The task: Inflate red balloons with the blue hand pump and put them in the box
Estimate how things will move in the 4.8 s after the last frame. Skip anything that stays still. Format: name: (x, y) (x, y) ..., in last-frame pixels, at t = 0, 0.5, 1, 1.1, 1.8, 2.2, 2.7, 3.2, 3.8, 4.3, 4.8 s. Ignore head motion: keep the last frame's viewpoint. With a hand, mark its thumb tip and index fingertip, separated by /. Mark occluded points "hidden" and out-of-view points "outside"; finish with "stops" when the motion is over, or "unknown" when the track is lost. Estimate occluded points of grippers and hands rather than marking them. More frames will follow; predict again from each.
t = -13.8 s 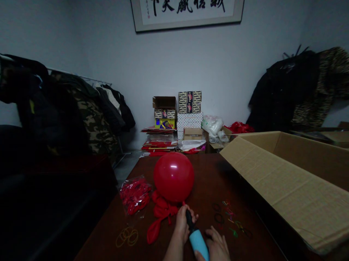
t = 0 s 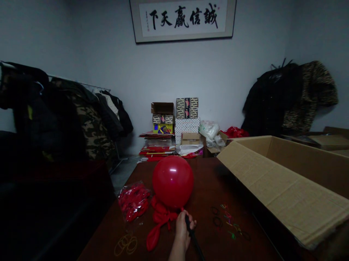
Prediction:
inflated red balloon: (173, 182) (173, 181) (172, 181) (172, 181) (173, 181) (170, 182) (178, 175) (163, 175) (182, 167) (188, 158) (185, 158)
blue hand pump: (198, 252) (198, 249) (203, 250) (198, 240) (195, 239) (194, 240) (202, 251) (200, 234) (202, 238) stops
left hand: (186, 208)/(187, 214) (186, 207)/(187, 214) (186, 208)/(187, 210) (186, 207)/(187, 210) (186, 207)/(186, 213) (184, 207)/(185, 213) (181, 198)/(181, 204) (177, 200)/(179, 205) (188, 205)/(188, 210) (190, 203)/(192, 211) (185, 200)/(186, 200)

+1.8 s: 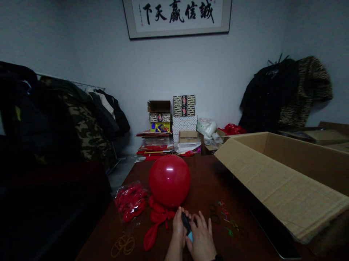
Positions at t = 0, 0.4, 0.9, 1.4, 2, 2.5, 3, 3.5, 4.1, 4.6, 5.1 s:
inflated red balloon: (170, 181) (167, 182) (175, 175) (159, 175) (179, 167) (184, 158) (181, 158) (170, 168) (169, 210) (186, 168) (198, 179)
blue hand pump: (192, 239) (192, 240) (199, 251) (197, 234) (199, 238) stops
left hand: (183, 206)/(184, 213) (181, 207)/(183, 213) (178, 198)/(178, 204) (173, 200)/(176, 205) (184, 205)/(185, 210) (186, 203)/(188, 211) (181, 200)/(182, 200) (180, 205)/(183, 201) (173, 189)/(177, 184) (178, 183)/(180, 184) (189, 193)/(193, 192)
right hand: (190, 239)/(189, 219) (189, 240)/(188, 219) (197, 251)/(196, 236) (193, 210)/(196, 209) (180, 203)/(178, 200) (189, 192)/(187, 191) (186, 193)/(185, 188) (176, 194)/(184, 204) (175, 183)/(172, 180) (203, 183)/(199, 175) (230, 208)/(232, 209)

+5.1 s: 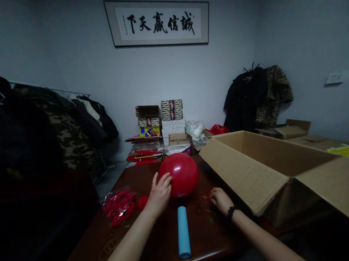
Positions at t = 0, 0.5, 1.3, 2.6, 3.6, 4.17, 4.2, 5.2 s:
inflated red balloon: (179, 175) (185, 177) (185, 177) (155, 210) (157, 211) (160, 209) (160, 209) (169, 179)
small rubber band: hidden hidden (206, 187) (159, 178) (162, 181) (161, 178) (161, 179) hidden
left hand: (171, 188)/(174, 187) (172, 186)/(175, 186) (166, 182)/(170, 180) (158, 183)/(161, 182) (162, 186)/(166, 186) (161, 186)/(163, 188) (161, 186)/(162, 187) (155, 184)/(158, 184)
right hand: (209, 199)/(211, 200) (207, 200)/(210, 200) (205, 187)/(207, 189) (161, 180)/(161, 181) (168, 176)/(162, 177) (160, 182)/(160, 171) (160, 185)/(160, 172) (159, 182)/(158, 183)

